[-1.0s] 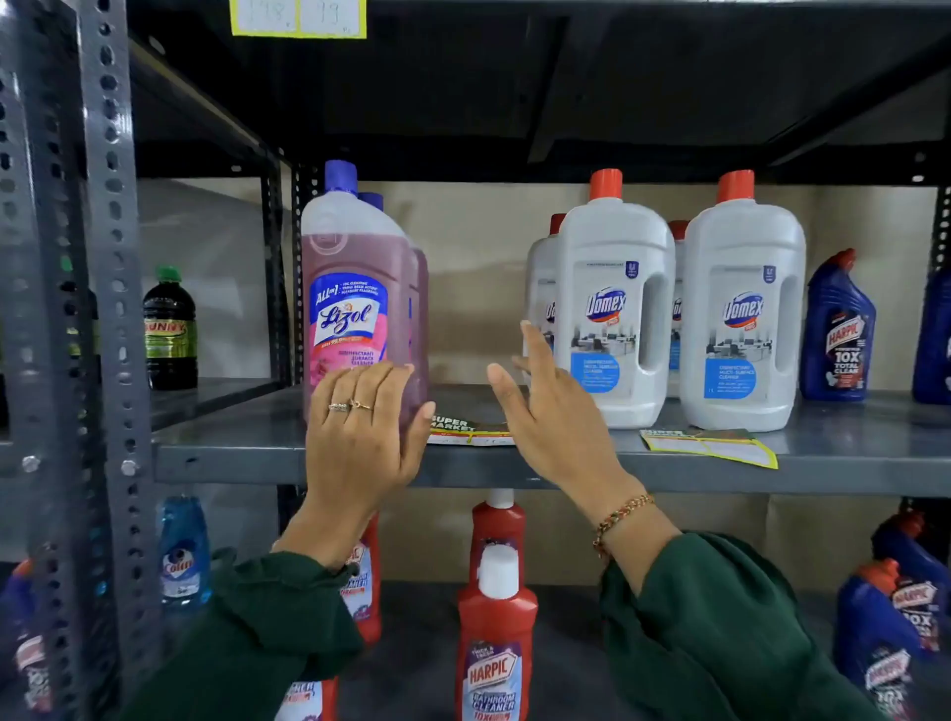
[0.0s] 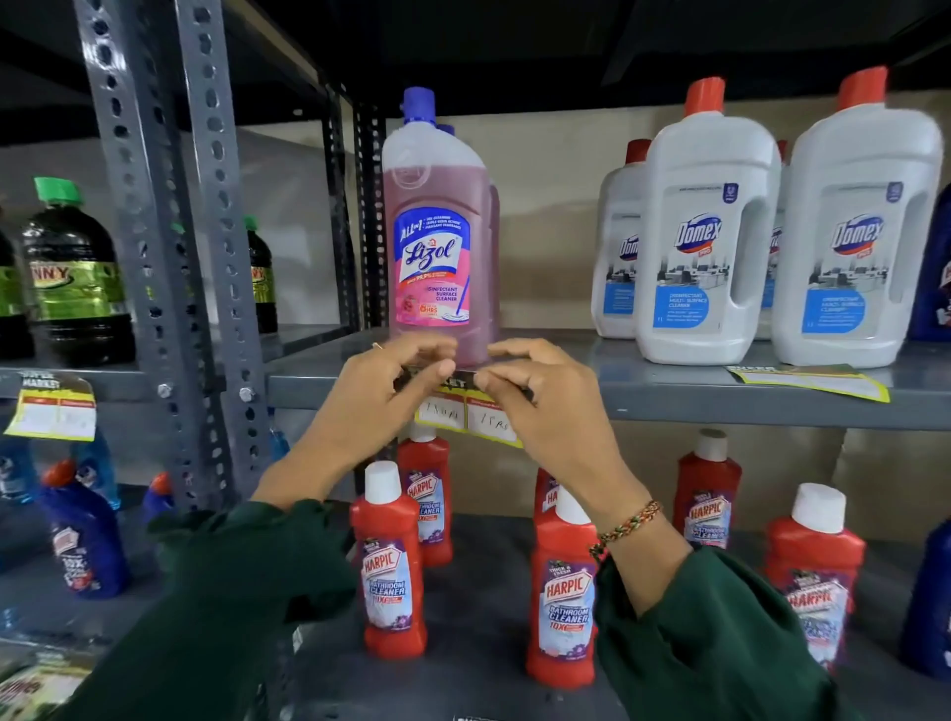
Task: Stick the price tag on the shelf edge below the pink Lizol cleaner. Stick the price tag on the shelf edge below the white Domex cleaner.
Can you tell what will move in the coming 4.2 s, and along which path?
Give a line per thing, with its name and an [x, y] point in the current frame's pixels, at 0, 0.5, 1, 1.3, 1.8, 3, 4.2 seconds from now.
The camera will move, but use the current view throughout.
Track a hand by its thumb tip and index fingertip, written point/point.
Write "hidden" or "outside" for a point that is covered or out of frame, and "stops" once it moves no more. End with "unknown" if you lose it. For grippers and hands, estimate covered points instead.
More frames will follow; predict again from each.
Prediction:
yellow supermarket price tag (150/75): [468, 409] [443, 432] [438, 419] [439, 420] [442, 417] [529, 420] [529, 420]
yellow supermarket price tag (200/150): [810, 382] [810, 382] [810, 382] [810, 382] [810, 382] [802, 442] [806, 430]
left hand: [452, 361]/[457, 334] [431, 409]/[419, 409] [433, 383]/[423, 383] [428, 376]/[433, 373] [400, 362]/[419, 340] [807, 390]/[809, 388] [806, 395]/[781, 370]
right hand: [485, 376]/[479, 373] [469, 406]/[472, 407] [461, 387]/[475, 392] [452, 376]/[495, 367] [501, 379]/[495, 379] [843, 404]/[830, 399] [839, 392]/[869, 392]

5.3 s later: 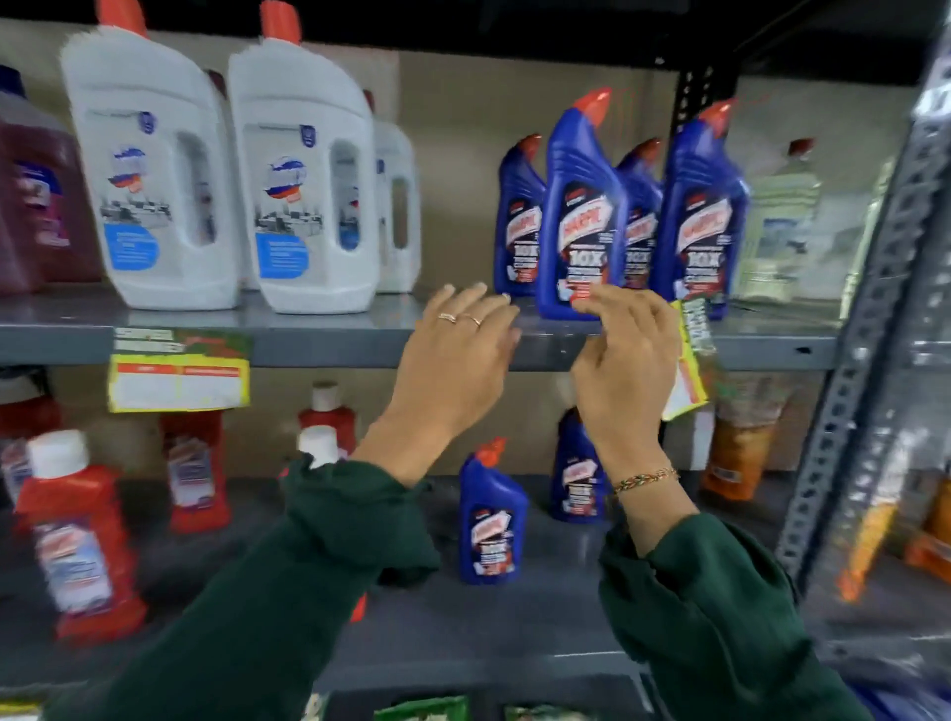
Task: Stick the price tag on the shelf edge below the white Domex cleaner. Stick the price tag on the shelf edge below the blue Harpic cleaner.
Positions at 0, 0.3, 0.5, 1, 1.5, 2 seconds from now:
yellow supermarket price tag (120/100): [688, 358] [670, 349] [675, 346] [666, 386] [654, 377] [651, 378]
left hand: [518, 334]/[507, 318] [575, 341]/[549, 335] [593, 326]/[572, 302] [634, 350]/[633, 358] [619, 336]/[614, 351] [635, 327]/[611, 317]
right hand: [615, 344]/[601, 297] [665, 360]/[713, 342] [705, 344]/[717, 325] [672, 353]/[675, 348] [661, 341]/[670, 343] [662, 335]/[681, 326]

